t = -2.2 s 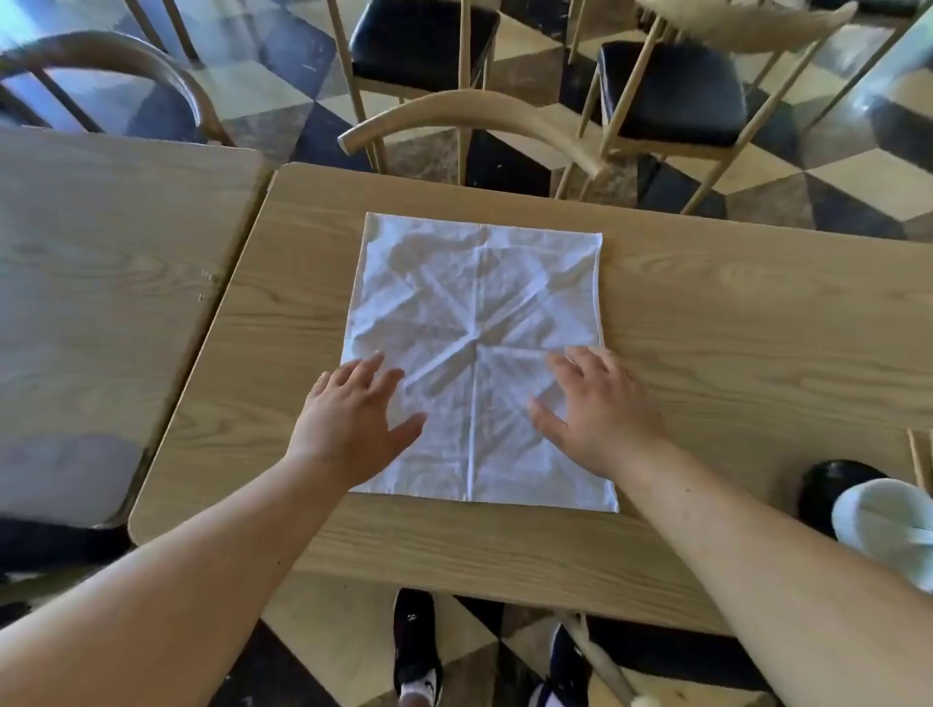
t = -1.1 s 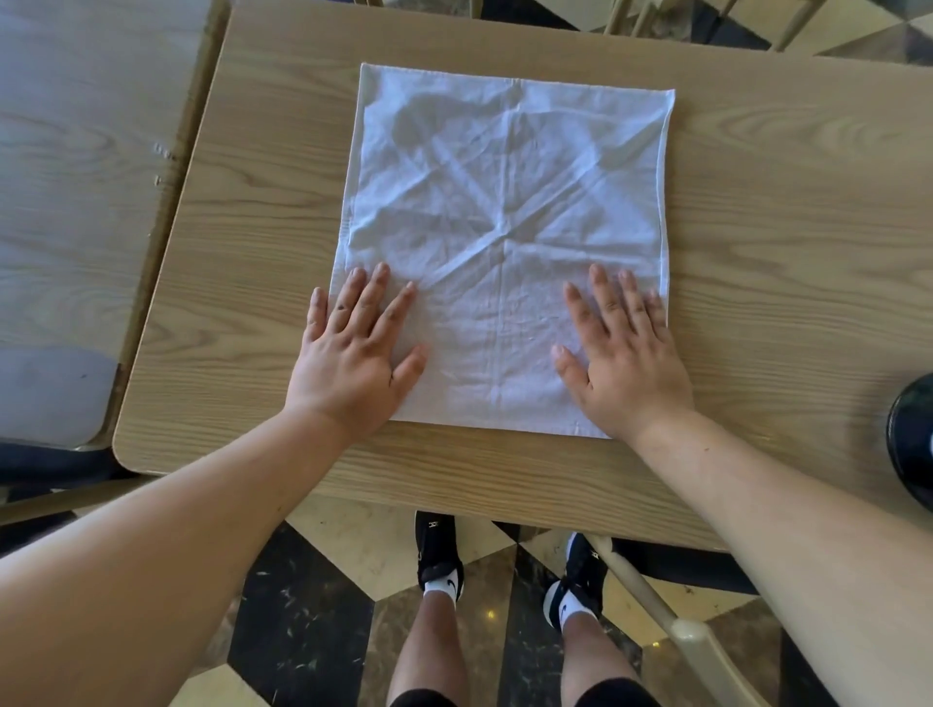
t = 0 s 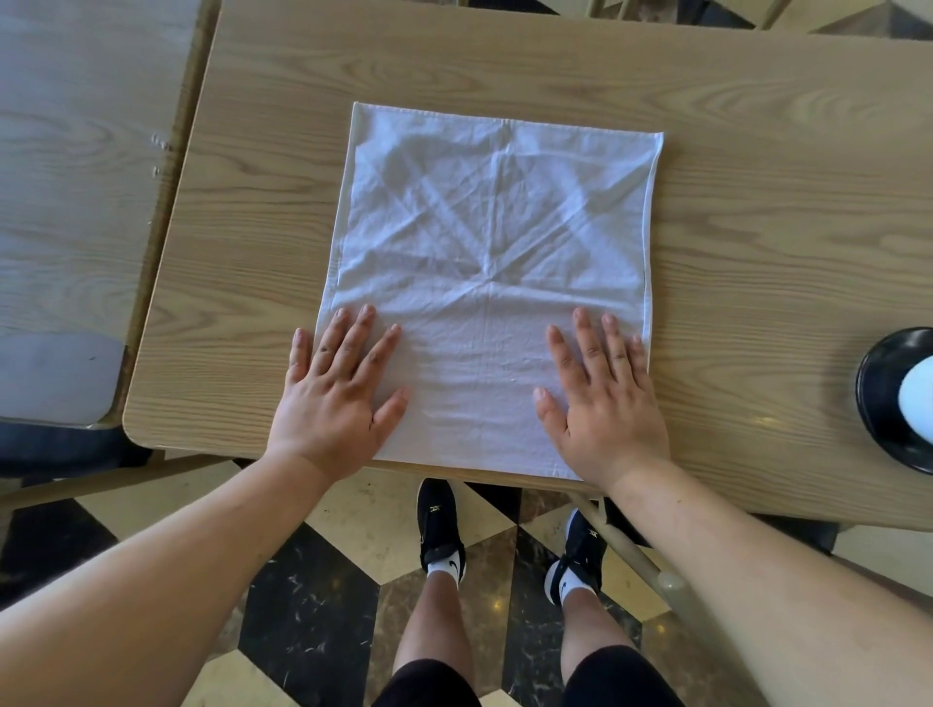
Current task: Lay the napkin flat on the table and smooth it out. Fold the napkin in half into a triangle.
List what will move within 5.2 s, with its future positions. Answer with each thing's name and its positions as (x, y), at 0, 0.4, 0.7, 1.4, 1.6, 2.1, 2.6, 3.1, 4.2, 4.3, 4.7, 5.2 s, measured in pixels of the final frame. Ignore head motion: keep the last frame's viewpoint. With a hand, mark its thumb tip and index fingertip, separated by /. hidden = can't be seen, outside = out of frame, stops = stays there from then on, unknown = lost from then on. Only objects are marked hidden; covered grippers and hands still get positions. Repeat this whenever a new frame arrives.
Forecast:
white cloth napkin: (488, 284) (486, 296) (484, 297) (484, 297) (482, 297) (453, 277) (423, 262) (408, 253) (422, 220) (427, 217) (429, 228) (423, 224)
left hand: (401, 385)/(386, 323) (401, 402)/(385, 338) (399, 368)/(381, 319) (370, 294)/(352, 249) (353, 290)/(342, 246) (330, 281)/(327, 242) (327, 280)/(328, 246) (319, 275)/(311, 230) (334, 283)/(328, 248) stops
right hand: (548, 391)/(564, 327) (546, 399)/(563, 333) (564, 439)/(568, 385) (653, 489)/(639, 469) (638, 468)/(629, 458) (481, 292)/(489, 298) (386, 159)/(395, 176) (362, 111)/(369, 123) (347, 270)/(338, 222) (366, 272)/(357, 224) (509, 171)/(505, 120) (493, 172)/(508, 120)

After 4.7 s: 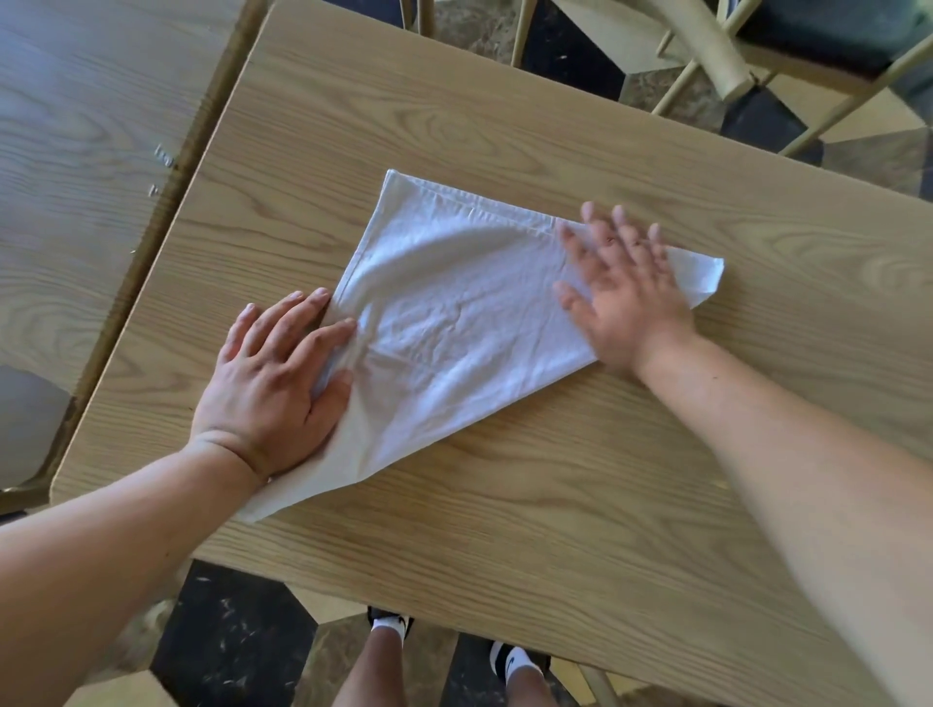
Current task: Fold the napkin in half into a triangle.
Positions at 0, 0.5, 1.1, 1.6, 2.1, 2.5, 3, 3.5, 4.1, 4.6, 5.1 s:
white cloth napkin: (459, 313) (454, 309) (453, 311) (450, 323) (455, 322) (415, 338) (387, 357) (380, 357) (393, 360) (396, 378) (403, 370)
left hand: (346, 372)/(343, 321) (345, 373)/(342, 323) (347, 343)/(342, 321) (357, 387)/(355, 327) (354, 381)/(354, 324) (339, 372)/(346, 321) (285, 331)/(315, 307) (327, 373)/(334, 305) (352, 389)/(352, 324) stops
right hand: (564, 280)/(569, 219) (548, 284)/(576, 228) (244, 595)/(258, 493) (614, 321)/(616, 295) (676, 279)/(694, 295) (504, 338)/(503, 335) (297, 487)/(287, 489) (374, 421)/(393, 356) (456, 396)/(465, 337) (351, 290)/(356, 221) (363, 218)/(378, 157)

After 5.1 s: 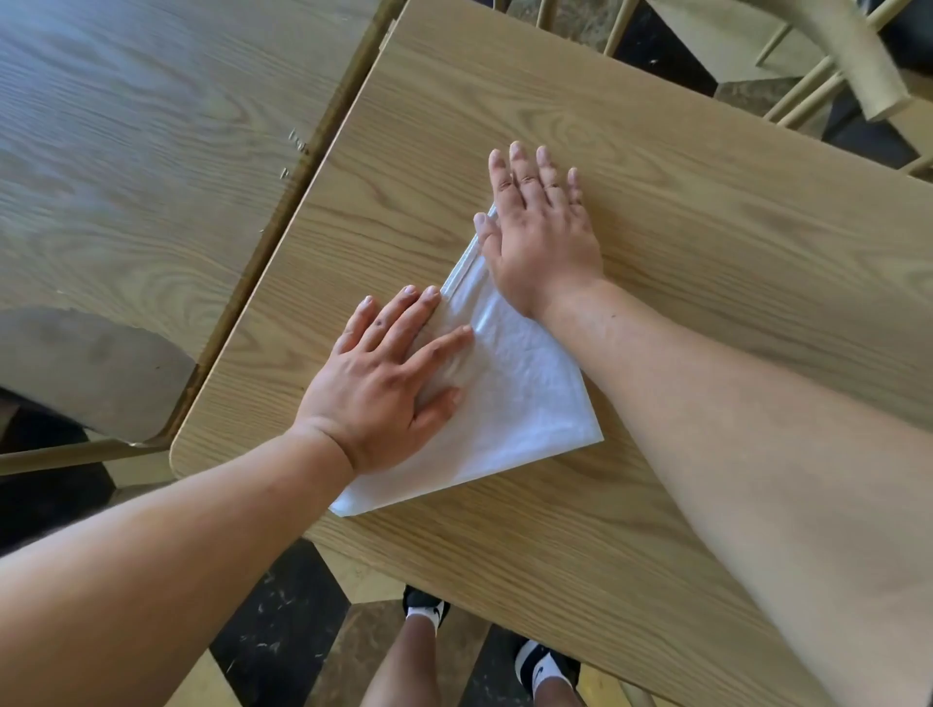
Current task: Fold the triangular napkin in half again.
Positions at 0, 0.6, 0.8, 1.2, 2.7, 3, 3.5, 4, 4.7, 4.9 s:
white cloth napkin: (496, 372) (493, 378) (498, 386) (528, 415) (515, 405) (509, 393) (515, 351) (498, 356) (517, 348) (512, 358)
left hand: (454, 384)/(460, 322) (453, 396)/(428, 349) (471, 417)/(447, 382) (456, 425)/(462, 386) (437, 416)/(448, 384) (440, 412)/(448, 377) (436, 405)/(442, 369) (437, 404)/(441, 368) (469, 439)/(469, 367) (471, 438)/(470, 368)
right hand: (485, 216)/(505, 155) (539, 469)/(536, 443) (585, 463)/(572, 435) (561, 533)/(548, 489) (502, 460)/(524, 482) (499, 349)/(524, 363) (476, 262)/(493, 269) (463, 254)/(490, 226) (481, 410)/(499, 346) (551, 410)/(582, 345)

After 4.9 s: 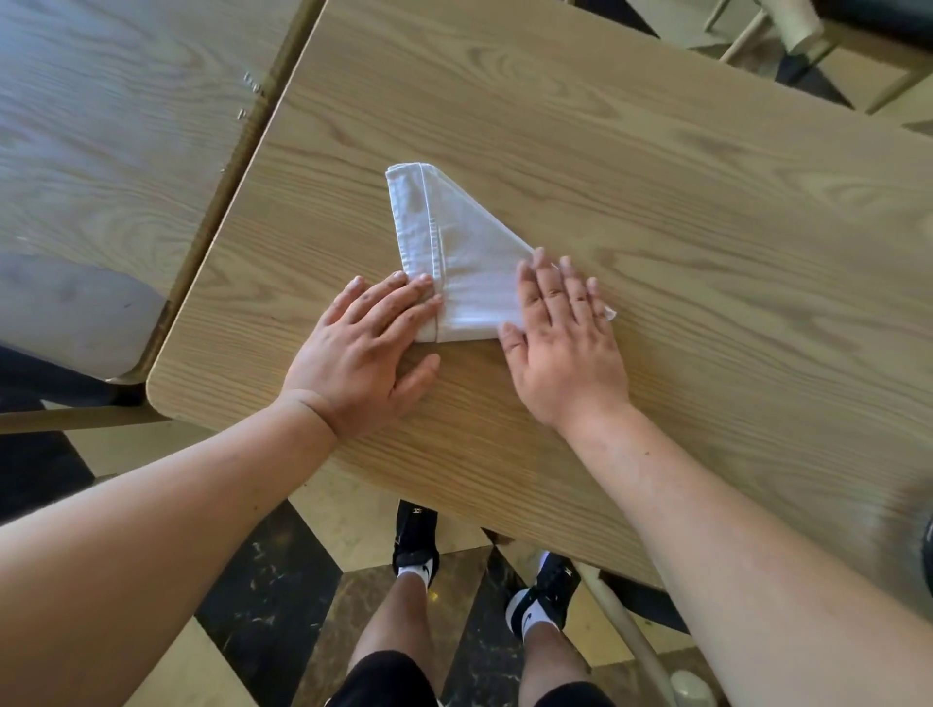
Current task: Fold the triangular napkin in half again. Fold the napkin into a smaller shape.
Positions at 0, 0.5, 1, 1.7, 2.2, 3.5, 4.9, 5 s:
white cloth napkin: (469, 277) (477, 273) (460, 247) (473, 269) (473, 272) (541, 344) (521, 271) (522, 269)
left hand: (435, 352)/(431, 290) (466, 313)/(456, 289) (576, 286)/(584, 233) (448, 178)/(453, 129) (473, 222)/(448, 180) (476, 372)/(493, 334) (471, 341)/(479, 309) (471, 343)/(480, 312)
right hand: (509, 324)/(535, 264) (551, 317)/(579, 262) (546, 318)/(575, 261) (549, 317)/(577, 264) (547, 318)/(574, 264) (562, 416)/(532, 388) (521, 247)/(545, 256) (521, 239)/(537, 252)

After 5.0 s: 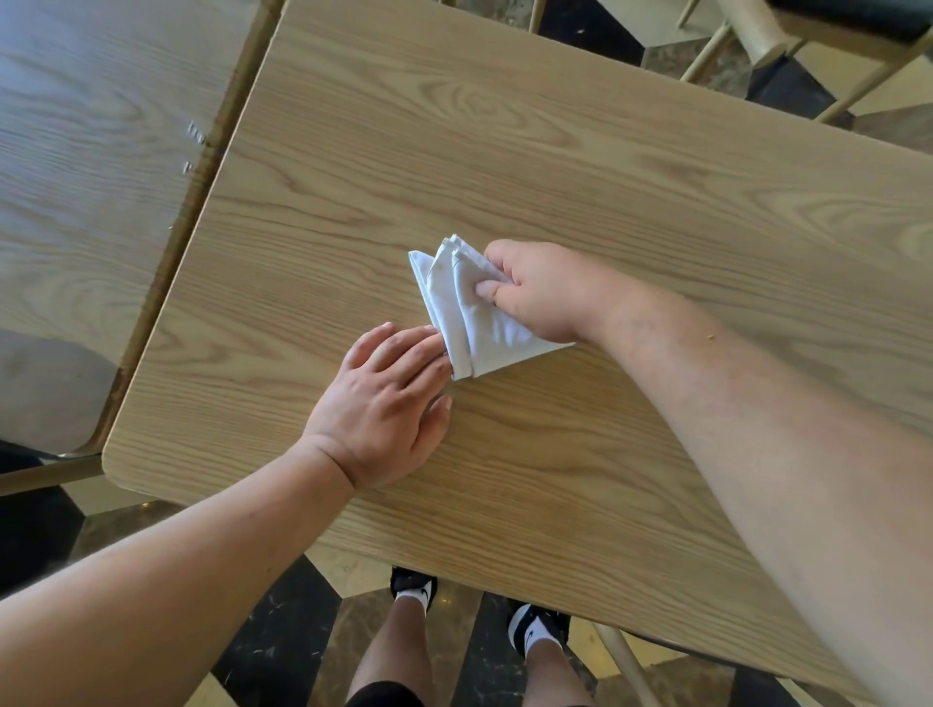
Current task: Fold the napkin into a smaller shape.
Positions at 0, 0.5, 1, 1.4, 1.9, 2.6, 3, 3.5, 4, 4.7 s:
white cloth napkin: (485, 316) (486, 320) (475, 318) (482, 327) (479, 325) (522, 321) (501, 326) (517, 319) (499, 325) (495, 337)
left hand: (437, 393)/(446, 360) (435, 394)/(442, 374) (427, 363)/(401, 329) (484, 310)/(477, 251) (468, 293)/(468, 248) (477, 317)/(467, 246) (470, 295)/(469, 248) (544, 293)/(535, 235) (477, 294)/(480, 247) (501, 324)/(454, 291)
right hand: (481, 287)/(498, 300) (457, 289)/(473, 293) (453, 298)/(494, 250) (476, 286)/(504, 225) (486, 275)/(508, 227) (459, 325)/(470, 267) (551, 333)/(566, 278) (556, 333)/(567, 279) (553, 331)/(567, 278) (550, 330)/(561, 297)

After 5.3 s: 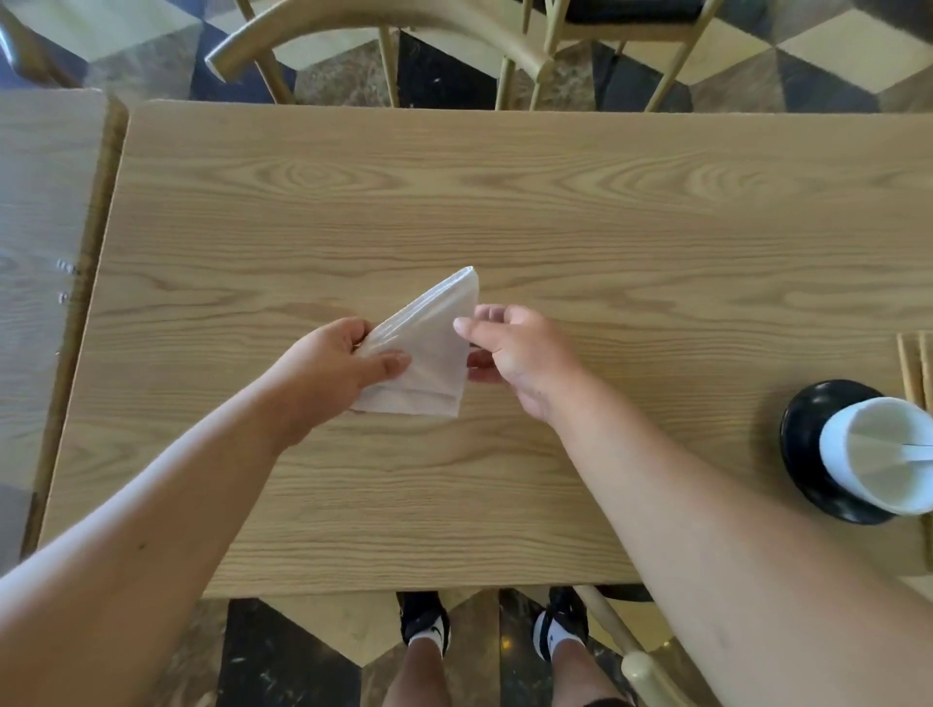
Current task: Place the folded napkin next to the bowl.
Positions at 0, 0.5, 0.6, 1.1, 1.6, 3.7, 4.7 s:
white cloth napkin: (426, 354) (586, 360) (619, 359) (776, 350) outside outside outside
left hand: (407, 355)/(395, 356) (570, 380)/(569, 395) (601, 379)/(599, 393) (755, 368)/(753, 380) (919, 376)/(902, 392) outside outside
right hand: (452, 323)/(465, 318) (603, 328)/(595, 333) (636, 328)/(628, 339) (802, 339)/(794, 345) outside outside outside

